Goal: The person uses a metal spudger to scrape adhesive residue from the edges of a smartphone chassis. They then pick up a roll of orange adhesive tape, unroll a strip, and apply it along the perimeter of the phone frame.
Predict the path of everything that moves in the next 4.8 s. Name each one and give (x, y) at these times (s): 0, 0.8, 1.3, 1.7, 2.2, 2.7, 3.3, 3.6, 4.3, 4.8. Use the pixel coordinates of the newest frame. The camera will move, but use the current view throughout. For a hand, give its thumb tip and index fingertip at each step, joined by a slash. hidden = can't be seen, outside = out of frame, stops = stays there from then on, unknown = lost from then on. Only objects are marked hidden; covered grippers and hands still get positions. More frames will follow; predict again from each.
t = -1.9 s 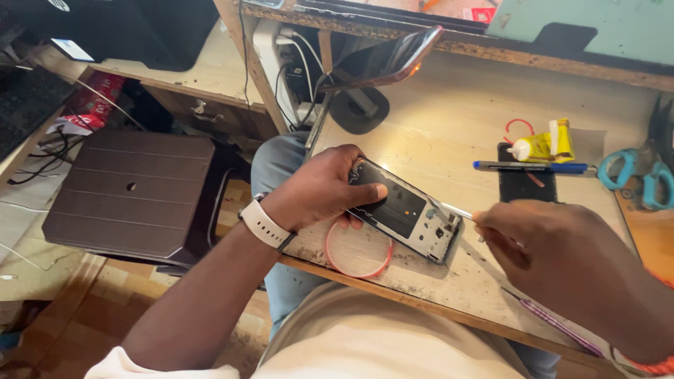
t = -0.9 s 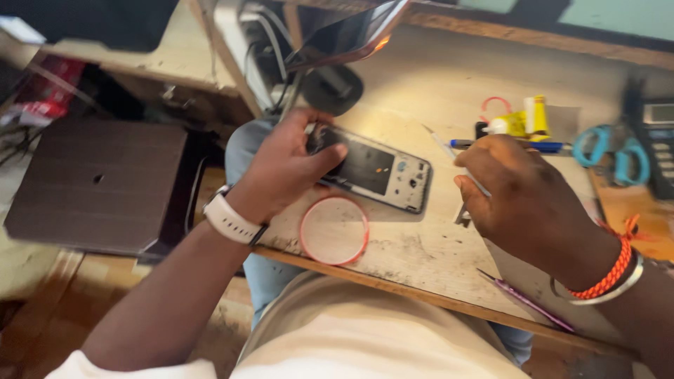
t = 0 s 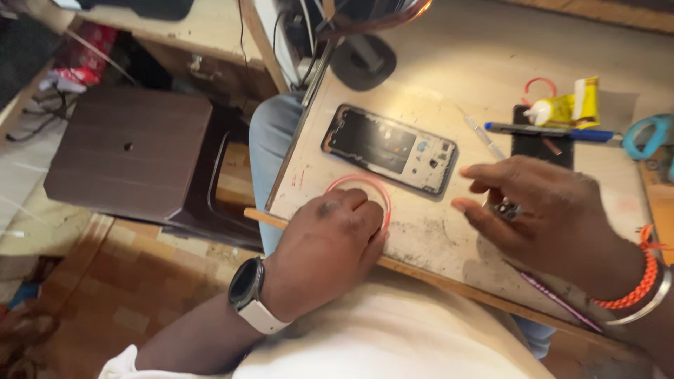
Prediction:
smartphone chassis: (390, 149) (390, 149) (390, 149) (390, 149) (390, 149) (390, 149) (390, 149) (390, 149) (386, 157) (408, 178)
orange adhesive tape roll: (358, 200) (542, 121) (542, 116) (551, 114) (531, 118) (535, 116) (558, 121) (554, 118) (623, 152) (515, 235)
left hand: (390, 232)/(373, 229) (527, 117)/(518, 124) (519, 103)/(506, 116) (498, 85)/(491, 100) (506, 106)/(500, 117) (508, 103)/(489, 119) (518, 128)/(514, 114) (531, 128)/(537, 96) (336, 184)/(350, 102) (365, 187)/(372, 118)
right hand: (459, 205)/(464, 172) (523, 173)/(539, 154) (520, 171)/(536, 151) (530, 161)/(544, 148) (520, 169)/(533, 155) (522, 165)/(530, 158) (543, 150)/(571, 107) (562, 148)/(565, 133) (660, 131)/(657, 135) (497, 203)/(485, 206)

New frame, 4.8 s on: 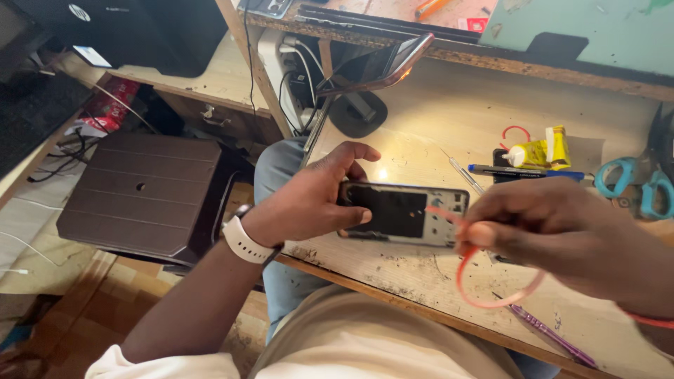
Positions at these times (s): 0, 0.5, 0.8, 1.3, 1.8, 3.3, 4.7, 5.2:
smartphone chassis: (403, 214) (387, 239) (386, 239) (393, 238) (391, 241) (406, 242) (412, 243) (416, 251)
orange adhesive tape roll: (500, 268) (439, 262) (447, 263) (452, 264) (452, 264) (498, 255) hidden hidden
left hand: (366, 222)/(373, 163) (373, 219)/(385, 180) (369, 217)/(385, 182) (373, 213)/(385, 186) (378, 204)/(384, 196) (382, 202)/(385, 199) (388, 206)/(386, 199) (410, 222)/(372, 209)
right hand: (482, 238)/(473, 241) (411, 216)/(405, 231) (407, 217)/(412, 238) (405, 224)/(417, 242) (408, 225)/(423, 244) (532, 282)/(498, 254) (530, 280)/(479, 259) (524, 283)/(483, 261)

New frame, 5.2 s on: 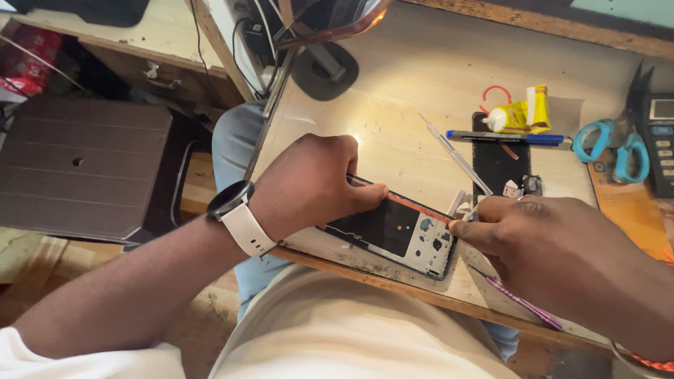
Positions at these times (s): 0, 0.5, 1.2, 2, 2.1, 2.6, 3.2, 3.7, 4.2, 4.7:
smartphone chassis: (390, 226) (404, 241) (401, 249) (367, 217) (347, 200) stops
metal spudger: (458, 158) (458, 158) (458, 158) (458, 158) (458, 158) (458, 158) (449, 141) (477, 137) (477, 208) (434, 200)
orange adhesive tape roll: hidden hidden hidden (500, 189) (483, 179) (434, 135) (415, 93) (406, 94) stops
blue marker pen: (505, 137) (505, 137) (505, 137) (505, 137) (505, 137) (505, 137) (505, 137) (454, 146) (463, 158) (463, 158)
left hand: (383, 191)/(339, 179) (419, 213)/(349, 196) (439, 223)/(376, 191) (385, 189)/(342, 176) (406, 185)/(383, 158) (415, 166)/(409, 163) (408, 135)/(407, 133) (402, 121)/(398, 123) (408, 123)/(403, 124) (404, 116)/(402, 119)
right hand: (501, 251)/(458, 228) (492, 257)/(463, 237) (494, 267)/(471, 248) (511, 199)/(480, 174) (503, 186)/(476, 168) (512, 157)/(547, 127) (450, 154)/(470, 155) (482, 157)/(491, 135) (441, 212)/(445, 195) (421, 201)/(419, 179)

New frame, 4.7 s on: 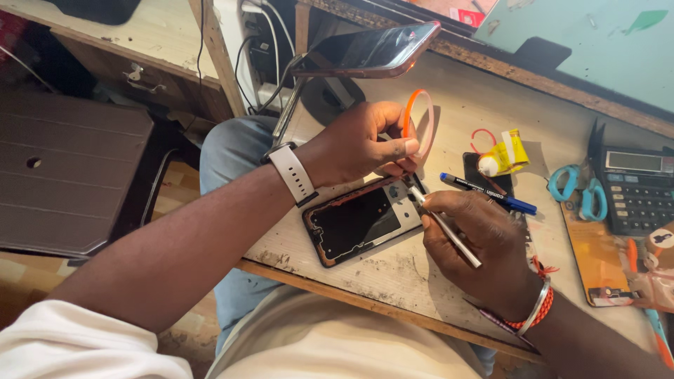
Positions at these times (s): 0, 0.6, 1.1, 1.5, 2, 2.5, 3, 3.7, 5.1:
metal spudger: (442, 224) (437, 233) (444, 227) (441, 226) (443, 231) (443, 236) (440, 240) (466, 145) (548, 141)
orange adhesive tape roll: (419, 126) (420, 119) (421, 119) (425, 119) (419, 109) (416, 106) (414, 108) (437, 132) (508, 113)
left hand: (415, 146)/(411, 148) (419, 146)/(419, 143) (421, 146)/(416, 144) (421, 147)/(416, 147) (418, 132)/(410, 135) (417, 129)/(409, 132) (415, 130)/(407, 134) (430, 166)/(417, 158) (454, 192)/(427, 160)
right hand: (429, 224)/(428, 204) (422, 232)/(425, 210) (422, 221)/(420, 199) (418, 219)/(418, 197) (422, 225)/(419, 202) (420, 228)/(419, 205) (422, 232)/(419, 207) (427, 173)/(444, 144) (483, 145)/(480, 140)

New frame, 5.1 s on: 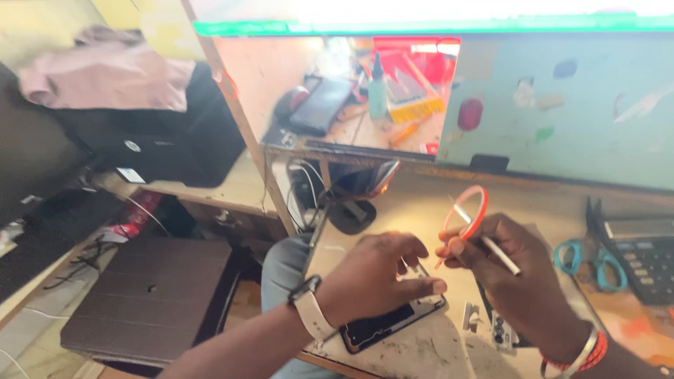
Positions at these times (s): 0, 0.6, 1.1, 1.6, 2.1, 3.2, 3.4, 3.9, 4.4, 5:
metal spudger: (485, 238) (463, 248) (459, 243) (492, 233) (495, 243) hidden hidden hidden hidden (522, 244)
orange adhesive tape roll: (464, 219) (434, 226) (437, 215) (447, 220) (447, 225) (481, 248) (489, 248) (494, 239) (485, 252) (443, 298)
left hand: (436, 283)/(417, 259) (404, 284)/(404, 294) (424, 244)/(404, 251) (433, 231)/(416, 239) (430, 234)/(409, 241) (432, 229)/(426, 244) (439, 231)/(442, 239) (428, 231)/(437, 242) (428, 245)/(413, 262) (386, 305)/(368, 314)
right hand: (453, 244)/(452, 240) (441, 268)/(443, 255) (434, 262)/(438, 243) (457, 248)/(479, 208) (460, 271)/(499, 213) (498, 243)/(495, 235) (477, 264)/(480, 241) (510, 261)/(481, 243) (512, 271)/(481, 257) (454, 309)/(443, 302)

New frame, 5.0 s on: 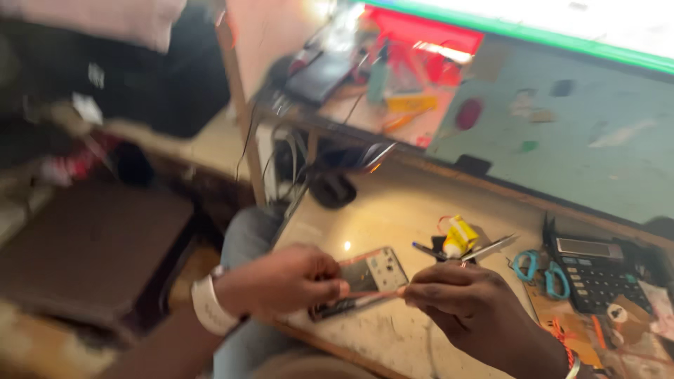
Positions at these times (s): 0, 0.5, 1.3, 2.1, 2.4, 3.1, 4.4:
orange adhesive tape roll: (411, 292) (380, 296) (376, 281) (371, 296) hidden hidden hidden
left hand: (352, 291)/(330, 299) (325, 303)/(312, 308) (341, 296)/(349, 290) (323, 307)/(336, 299) (326, 308)/(333, 303) (323, 309)/(330, 305) (320, 305)/(323, 272)
right hand: (419, 303)/(410, 295) (395, 304)/(383, 296) (392, 290)/(379, 280) (395, 305)/(377, 297) (394, 305)/(371, 298) stops

